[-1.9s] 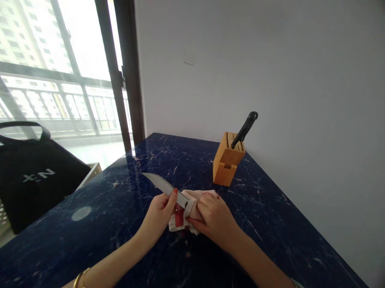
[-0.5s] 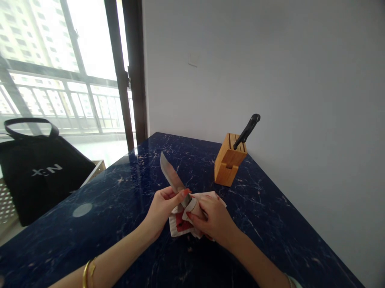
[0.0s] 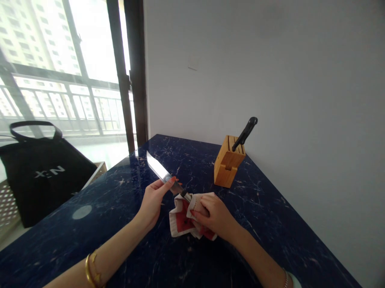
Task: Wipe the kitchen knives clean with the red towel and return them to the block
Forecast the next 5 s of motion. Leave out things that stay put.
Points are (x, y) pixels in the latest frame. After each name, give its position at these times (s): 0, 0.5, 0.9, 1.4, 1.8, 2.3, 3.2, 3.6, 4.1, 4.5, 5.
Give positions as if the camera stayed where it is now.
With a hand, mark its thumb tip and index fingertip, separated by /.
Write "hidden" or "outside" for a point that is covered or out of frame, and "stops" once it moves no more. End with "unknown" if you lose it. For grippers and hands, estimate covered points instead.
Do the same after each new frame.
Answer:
large knife with steel and black handle: (171, 182) (171, 182) (172, 181) (175, 186) (178, 188) (179, 189) (175, 183) (167, 179) (158, 175) (167, 173) (259, 101)
red towel with white border: (189, 218) (188, 217) (189, 221) (185, 224) (187, 221) (189, 218) (189, 217) (191, 216) (195, 216) stops
left hand: (175, 180)/(178, 180) (175, 179)/(179, 180) (180, 184)/(182, 183) (183, 188)/(186, 188) (185, 192)/(187, 193) (189, 194)/(190, 196) (179, 184)/(182, 184) (171, 176)/(173, 176) (159, 172)/(159, 169) (164, 173)/(166, 169) (176, 189)/(183, 176)
right hand: (194, 212)/(195, 209) (191, 205)/(197, 205) (192, 212)/(194, 205) (191, 211)/(197, 209) (191, 215)/(189, 200) (192, 207)/(193, 207) (190, 212)/(194, 207) (194, 207)/(202, 213) (205, 187)/(206, 180) (188, 174)/(186, 170) (285, 68)/(278, 81)

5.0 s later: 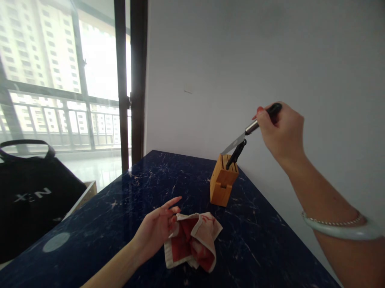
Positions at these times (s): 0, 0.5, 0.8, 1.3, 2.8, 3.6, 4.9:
large knife with steel and black handle: (241, 138) (239, 141) (239, 142) (228, 149) (226, 157) stops
small black-handled knife: (233, 158) (233, 158) (233, 158) (233, 158) (254, 137) (187, 208) (186, 204)
red towel with white border: (192, 241) (192, 241) (192, 241) (192, 241) (192, 241) (192, 241) (206, 227)
left hand: (171, 212)/(179, 198) (167, 210)/(174, 201) (170, 210)/(177, 205) (172, 213)/(179, 209) (173, 214)/(177, 213) (185, 218)/(196, 218) (183, 215)/(189, 223)
right hand: (259, 111)/(256, 117) (249, 112)/(247, 119) (254, 112)/(249, 119) (224, 139)/(231, 142) (268, 122)/(263, 121) (195, 233)/(186, 221) (221, 201)/(219, 206)

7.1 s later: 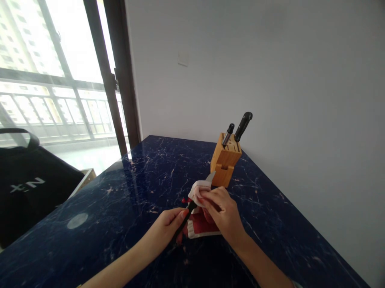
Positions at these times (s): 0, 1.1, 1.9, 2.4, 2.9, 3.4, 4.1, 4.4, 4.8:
red towel with white border: (202, 211) (202, 213) (213, 209) (215, 206) (205, 211) (204, 211) (209, 209) (210, 209) (216, 203)
left hand: (189, 210)/(189, 227) (190, 210)/(189, 227) (192, 215)/(189, 235) (188, 209)/(192, 222) (189, 211)/(192, 225) (189, 211)/(191, 229) (190, 212)/(193, 224) (192, 214)/(191, 233) (190, 213)/(188, 215)
right hand: (203, 201)/(198, 196) (204, 198)/(201, 194) (220, 185)/(221, 188) (228, 181)/(227, 182) (203, 200)/(200, 202) (202, 201)/(200, 203) (213, 191)/(212, 193) (216, 190)/(215, 191) (233, 180)/(232, 179)

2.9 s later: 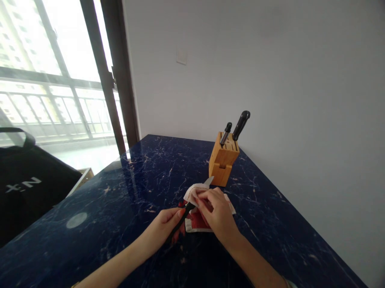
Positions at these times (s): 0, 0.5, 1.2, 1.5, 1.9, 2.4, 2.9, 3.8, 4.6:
red towel with white border: (202, 210) (201, 209) (206, 207) (207, 207) (213, 201) (203, 203) (201, 205) (201, 205) (205, 210)
left hand: (186, 209)/(189, 223) (186, 210)/(187, 227) (187, 210)/(190, 223) (188, 212)/(187, 231) (187, 211)/(185, 213) (187, 216)/(182, 217) (186, 217)/(181, 217) (188, 218)/(183, 216) (187, 219)/(182, 221)
right hand: (199, 198)/(197, 200) (199, 200)/(197, 202) (209, 190)/(209, 191) (213, 188)/(212, 189) (230, 178)/(229, 178) (202, 198)/(200, 198) (198, 202)/(198, 206) (197, 202)/(197, 205) (209, 193)/(209, 194)

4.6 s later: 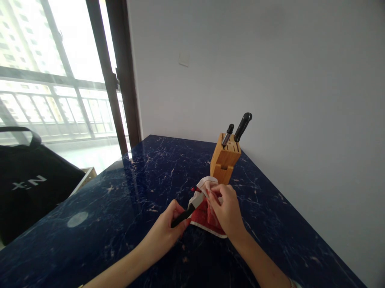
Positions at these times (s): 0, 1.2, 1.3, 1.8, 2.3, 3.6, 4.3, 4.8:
small black-handled knife: (193, 206) (190, 204) (191, 203) (190, 204) (193, 206) (188, 195) (194, 196) (193, 199)
red towel with white border: (208, 210) (203, 207) (204, 207) (202, 208) (207, 210) (199, 213) stops
left hand: (190, 218)/(184, 221) (188, 214)/(182, 214) (189, 214)/(182, 214) (189, 215)/(183, 217) (190, 217)/(183, 220) (185, 203)/(190, 216) (190, 210)/(193, 213) (189, 207)/(189, 222)
right hand: (211, 193)/(211, 194) (198, 206)/(197, 208) (198, 205)/(197, 208) (196, 207)/(196, 210) (211, 193)/(211, 195) (197, 194)/(196, 191) (194, 195)/(192, 194) (196, 198)/(191, 194)

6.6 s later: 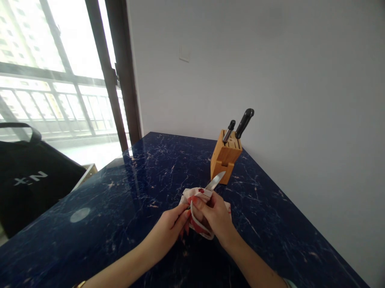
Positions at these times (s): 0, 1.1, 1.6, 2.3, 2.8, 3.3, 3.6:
small black-handled knife: (203, 193) (196, 195) (193, 196) (195, 192) (191, 194) (191, 199) (202, 198)
left hand: (191, 211)/(194, 219) (190, 208)/(196, 198) (190, 206)/(198, 210) (191, 207)/(195, 213) (189, 207)/(181, 209) (183, 210)/(182, 212) (185, 218)/(189, 215)
right hand: (194, 197)/(195, 193) (197, 201)/(194, 192) (199, 196)/(194, 193) (196, 198)/(192, 196) (203, 189)/(196, 193) (192, 203)/(193, 204) (194, 197)/(195, 204)

